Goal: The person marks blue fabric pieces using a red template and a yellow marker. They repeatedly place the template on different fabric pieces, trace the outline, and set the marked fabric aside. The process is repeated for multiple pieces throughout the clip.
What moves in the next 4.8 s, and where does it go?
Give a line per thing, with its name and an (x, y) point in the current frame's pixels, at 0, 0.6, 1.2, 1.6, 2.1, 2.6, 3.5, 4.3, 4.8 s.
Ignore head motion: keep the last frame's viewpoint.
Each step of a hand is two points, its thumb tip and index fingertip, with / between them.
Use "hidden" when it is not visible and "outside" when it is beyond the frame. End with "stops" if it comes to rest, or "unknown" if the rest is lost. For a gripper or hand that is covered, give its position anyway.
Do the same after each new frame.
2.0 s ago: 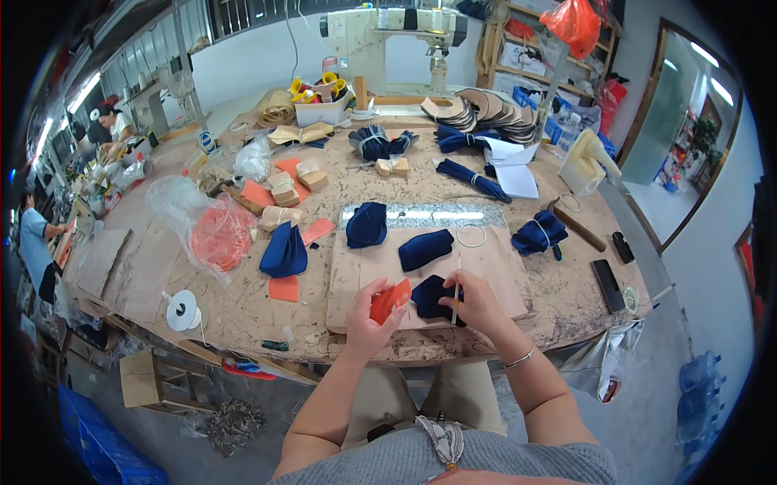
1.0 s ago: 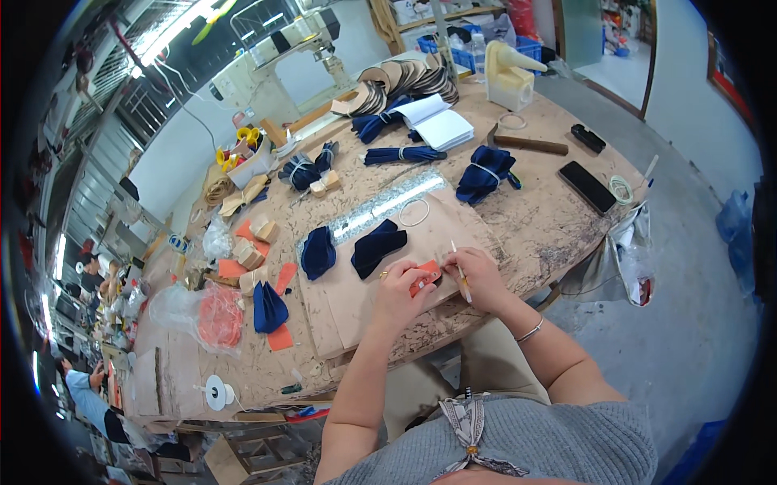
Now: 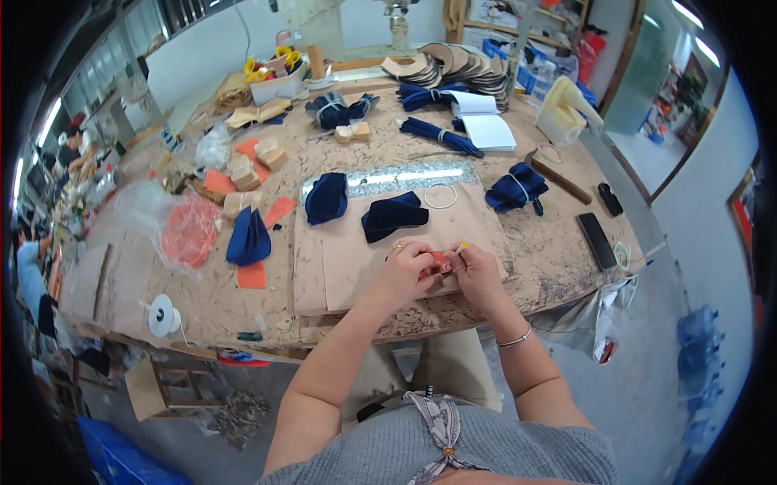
red template: (435, 263) (434, 261) (381, 197) (344, 198) (376, 211) (424, 262) (429, 263) (429, 253) (315, 229)
yellow and white marker: (459, 250) (456, 258) (451, 264) (436, 268) (458, 245) (467, 272) (449, 245) (473, 242) (433, 279)
blue fabric piece: hidden hidden (412, 267) (404, 268) (393, 210) stops
blue fabric piece: hidden hidden hidden hidden (434, 267) (434, 267) (434, 267) (434, 267) (403, 264)
left hand: (433, 278)/(433, 265) (435, 276)/(432, 262) (390, 203)/(379, 187) (353, 198)/(344, 189) (386, 222)/(379, 208) (428, 276)/(429, 263) (427, 275)/(426, 264) (433, 265)/(421, 242) (295, 217)/(303, 207)
right hand: (446, 255)/(450, 256) (441, 260)/(443, 261) (439, 263)/(438, 253) (423, 261)/(420, 256) (448, 229)/(443, 218) (459, 263)/(456, 258) (438, 249)/(442, 248) (459, 238)/(455, 238) (425, 284)/(421, 279)

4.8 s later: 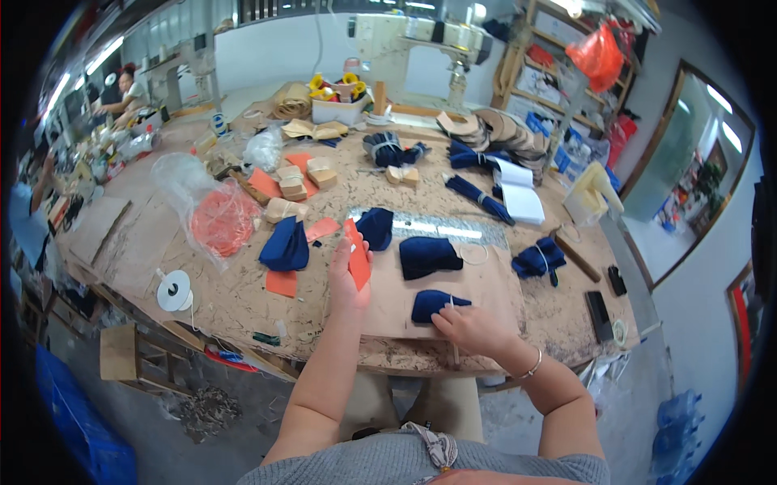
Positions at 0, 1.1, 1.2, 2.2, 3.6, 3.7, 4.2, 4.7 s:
red template: (357, 256) (351, 260) (351, 260) (375, 270) (445, 317) (446, 316) (453, 316) (453, 315)
yellow and white marker: (454, 325) hidden hidden (447, 294) (491, 308) (490, 304) (483, 311) (477, 313)
blue fabric piece: (436, 306) (428, 239) stops
stack of blue fabric pieces: (375, 228) (371, 236) (371, 235) (428, 266) (435, 271) stops
left hand: (342, 239)/(349, 232) (330, 245)/(340, 241) (330, 245)/(340, 240) (364, 249)/(375, 244) (443, 330)/(449, 315) stops
right hand: (446, 329)/(443, 323) (361, 221)/(374, 206) (362, 216)/(374, 202) (440, 282)/(438, 271) (479, 310)/(482, 307) (477, 307)/(479, 305) (471, 317)/(474, 314) (470, 317)/(471, 314)

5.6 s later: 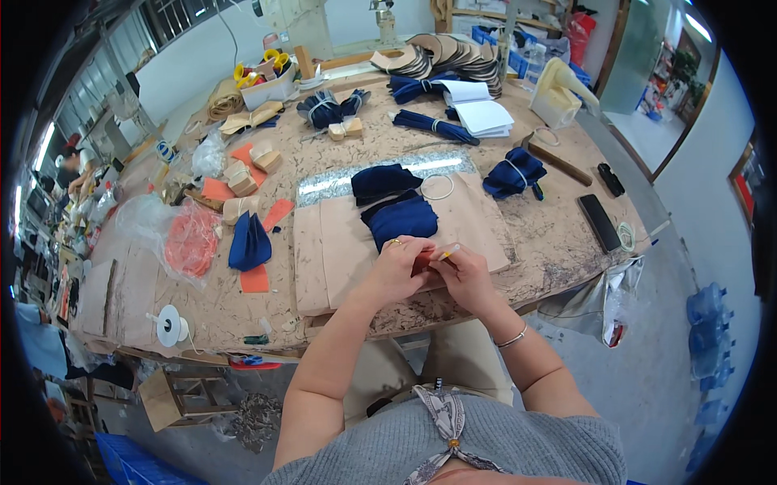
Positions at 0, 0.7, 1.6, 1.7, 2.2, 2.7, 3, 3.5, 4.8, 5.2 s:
red template: (424, 259) (352, 225) (419, 271) (419, 271) (419, 272) (419, 273) (419, 270) (411, 267) (324, 246) (330, 245)
yellow and white marker: (444, 255) (489, 220) (463, 280) (463, 278) (484, 267) (444, 253) (440, 262) (432, 261) (489, 190) (407, 219)
blue fabric piece: hidden (454, 214) (467, 203) (467, 203) (467, 203) (467, 203) (467, 203) (467, 203) hidden hidden
blue fabric piece: hidden (433, 276) (433, 276) (433, 276) (433, 276) hidden hidden hidden (463, 204) (471, 204)
left hand: (425, 276)/(433, 246) (336, 212)/(338, 198) (417, 286)/(419, 271) (417, 288)/(420, 274) (416, 288)/(419, 273) (417, 289)/(417, 273) (419, 288)/(418, 275) (417, 286)/(417, 260) (314, 245)/(312, 220) (308, 244)/(326, 221)
right hand: (437, 261)/(437, 258) (468, 236)/(467, 223) (469, 269)/(472, 266) (468, 268)/(471, 266) (491, 250)/(476, 261) (431, 265)/(435, 261) (432, 268)/(434, 267) (420, 270)/(421, 268) (470, 208)/(477, 194) (422, 223)/(417, 215)

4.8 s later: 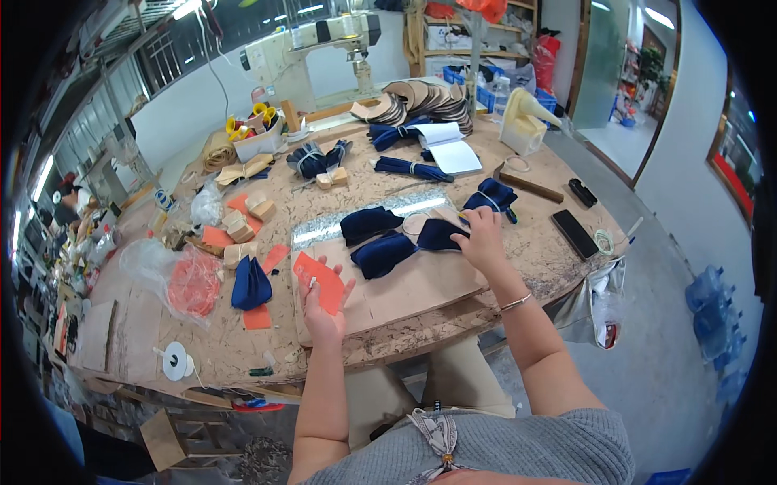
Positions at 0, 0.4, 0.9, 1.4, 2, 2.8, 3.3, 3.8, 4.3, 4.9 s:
red template: (321, 283) (326, 282) (326, 279) (322, 280) (395, 291) (395, 289) (399, 287) (398, 288) (399, 287) (379, 280)
yellow and white marker: (465, 221) (394, 255) (388, 249) (379, 241) (485, 274) (429, 270) (421, 272) (415, 274) (409, 275) (405, 245)
blue fabric piece: (382, 255) (380, 254) (373, 250) (369, 244) (386, 262) (411, 287) hidden hidden hidden (396, 275)
left hand: (312, 282)/(307, 261) (305, 281)/(321, 261) (310, 279)/(319, 260) (305, 277)/(316, 261) (396, 302)/(396, 287) (400, 302)/(397, 288) (402, 300)/(399, 286) (402, 300)/(398, 288) (400, 302)/(395, 284) (384, 293)/(367, 266)
right hand: (449, 239)/(455, 226) (407, 257)/(403, 250) (394, 252)/(394, 247) (389, 243)/(392, 239) (480, 266)/(469, 274) (415, 275)/(418, 271) (409, 279)/(412, 275) (404, 282)/(405, 277) (402, 280)/(398, 277) (401, 255)/(396, 262)

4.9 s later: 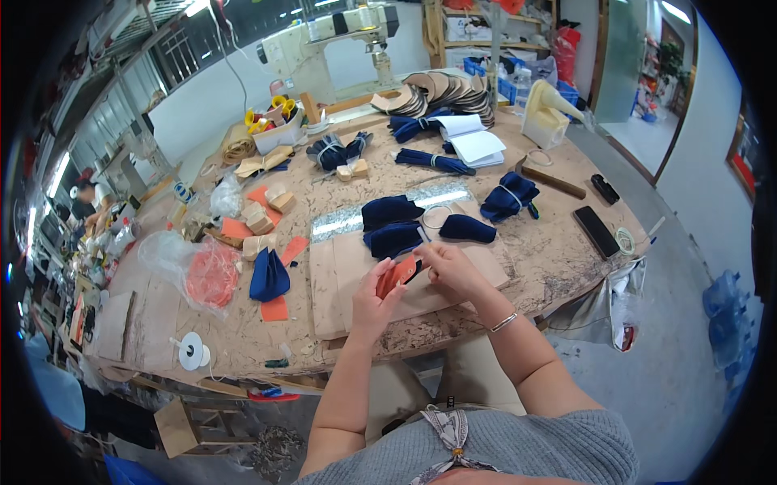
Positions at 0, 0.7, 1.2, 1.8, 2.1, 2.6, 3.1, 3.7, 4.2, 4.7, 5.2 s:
red template: (398, 274) (370, 275) (365, 276) (420, 279) (428, 283) (427, 282) (425, 283) (426, 282) (425, 284) (409, 265) (408, 269)
yellow and white marker: (425, 239) (416, 232) (410, 228) (488, 289) (516, 284) (469, 250) (447, 252) (443, 266) (439, 271) (473, 258) (460, 262)
blue fabric piece: (415, 269) (453, 228) (472, 223) stops
blue fabric piece: (391, 239) (391, 239) (392, 240) (471, 224) stops
left hand: (403, 287)/(386, 260) (382, 278)/(370, 261) (377, 275)/(367, 259) (422, 294)/(423, 277) (428, 297)/(429, 282) (428, 292)/(424, 274) (429, 292)/(423, 273) (430, 292)/(424, 275) (424, 294)/(424, 276) (416, 275)/(407, 256) (415, 279)/(403, 256)
right hand: (421, 249)/(415, 256) (449, 231)/(451, 217) (418, 239)/(412, 231) (479, 270)/(478, 268) (495, 268)/(491, 270) (446, 264)/(449, 259) (436, 273)/(439, 271) (432, 277)/(433, 275) (431, 280)/(430, 277) (452, 250)/(448, 243) (433, 256)/(428, 255)

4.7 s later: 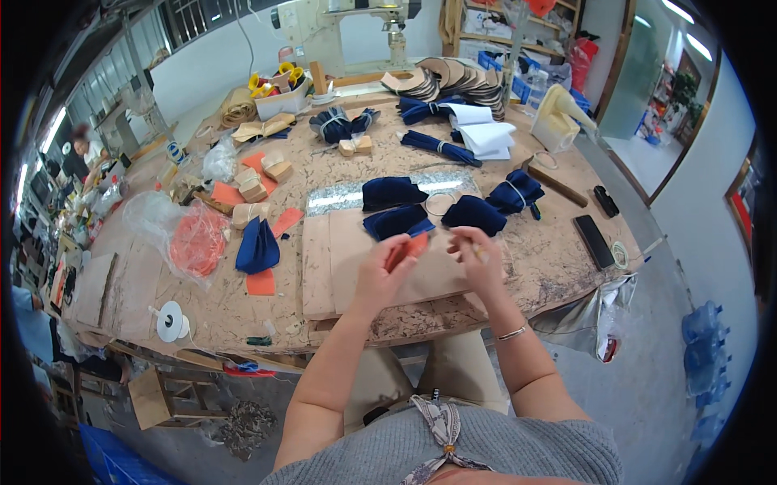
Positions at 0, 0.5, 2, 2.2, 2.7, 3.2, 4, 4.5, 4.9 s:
red template: (408, 250) (405, 254) (345, 235) (349, 235) (349, 236) (347, 233) (420, 269) stops
yellow and white marker: (474, 251) (459, 254) (426, 262) (404, 238) (392, 233) (393, 227) (483, 299) (478, 240) (443, 251)
blue fabric piece: (397, 221) (397, 221) (397, 221) (384, 224) (381, 222) (381, 223) (435, 270) hidden hidden
left hand: (415, 261)/(407, 240) (413, 265)/(403, 240) (352, 232)/(348, 223) (356, 233)/(350, 224) (357, 233)/(351, 225) (352, 231)/(346, 223) (421, 282)/(423, 267) (423, 280)/(420, 258) (423, 279)/(421, 260)
right hand: (454, 239)/(450, 233) (434, 244)/(428, 242) (422, 231)/(414, 222) (393, 234)/(392, 218) (379, 233)/(387, 221) (387, 217)/(394, 216) (473, 265)/(469, 259) (454, 251)/(458, 248) (431, 264)/(437, 262)

